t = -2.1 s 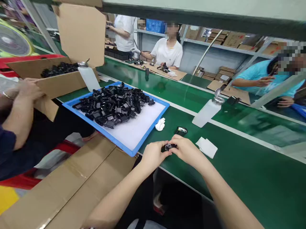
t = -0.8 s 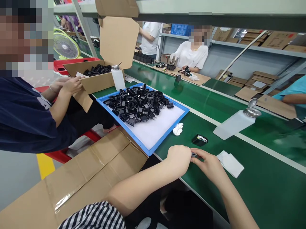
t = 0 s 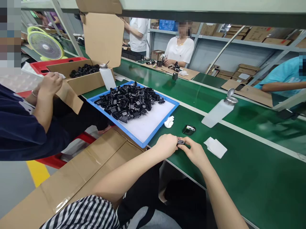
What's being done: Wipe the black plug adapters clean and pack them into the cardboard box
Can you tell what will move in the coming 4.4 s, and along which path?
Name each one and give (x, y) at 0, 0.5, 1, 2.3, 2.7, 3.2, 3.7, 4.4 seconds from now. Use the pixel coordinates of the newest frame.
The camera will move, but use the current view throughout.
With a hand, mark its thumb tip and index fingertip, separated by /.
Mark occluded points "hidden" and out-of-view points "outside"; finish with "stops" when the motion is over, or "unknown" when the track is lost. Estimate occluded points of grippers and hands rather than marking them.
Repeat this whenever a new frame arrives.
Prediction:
black pronged plug cap: hidden hidden hidden hidden (125, 119) (164, 120) (199, 124) (191, 126)
right hand: (180, 144)/(178, 142) (181, 146)/(178, 142) (181, 147)/(182, 144) (182, 146)/(179, 145) (195, 146)/(193, 138) (199, 141)/(194, 133) (196, 126)/(195, 122) (192, 128)/(190, 124)

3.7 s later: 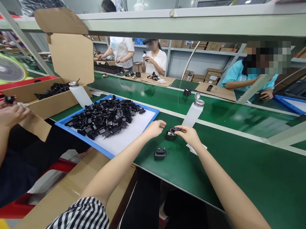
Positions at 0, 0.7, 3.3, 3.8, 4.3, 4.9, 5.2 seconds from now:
black pronged plug cap: (178, 129) (172, 132) hidden hidden hidden hidden hidden
left hand: (162, 130)/(166, 125) (169, 136)/(170, 131) outside outside outside/(290, 160) (296, 174)/(280, 161) outside/(243, 218)

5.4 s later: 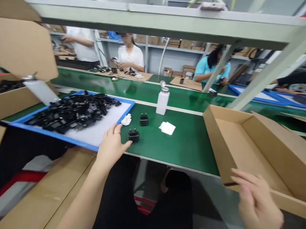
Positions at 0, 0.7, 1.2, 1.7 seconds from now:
black plug adapter: (134, 135) (144, 126) (224, 146) (299, 180)
black adapter body: (144, 120) (144, 121) (224, 137) (304, 177)
shallow cardboard box with lid: (249, 153) (249, 153) (249, 153) (241, 147)
left hand: (133, 142)/(128, 126) (146, 134)/(145, 119) (217, 154)/(222, 118) (276, 182)/(302, 177)
right hand: (238, 181)/(228, 178) (146, 128)/(141, 118) (209, 153)/(225, 120) (304, 206)/outside

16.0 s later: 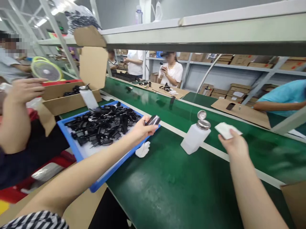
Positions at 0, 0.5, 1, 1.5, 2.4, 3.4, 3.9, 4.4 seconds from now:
folded white wipe: (188, 143) (143, 154) (131, 171) (147, 182) (147, 166) (141, 175) stops
black adapter body: (153, 122) (116, 182) (112, 182) (112, 172) (97, 185) (104, 183) (114, 180) (110, 181)
black pronged plug cap: hidden (120, 142) (120, 142) (120, 142) (120, 142) (121, 143) (135, 154) (130, 171)
left hand: (159, 126)/(147, 122) (136, 190)/(132, 165) (136, 192)/(134, 166) (131, 188)/(128, 163) (128, 197)/(123, 172) (137, 185)/(129, 174) (139, 184)/(135, 171) (133, 187)/(131, 166)

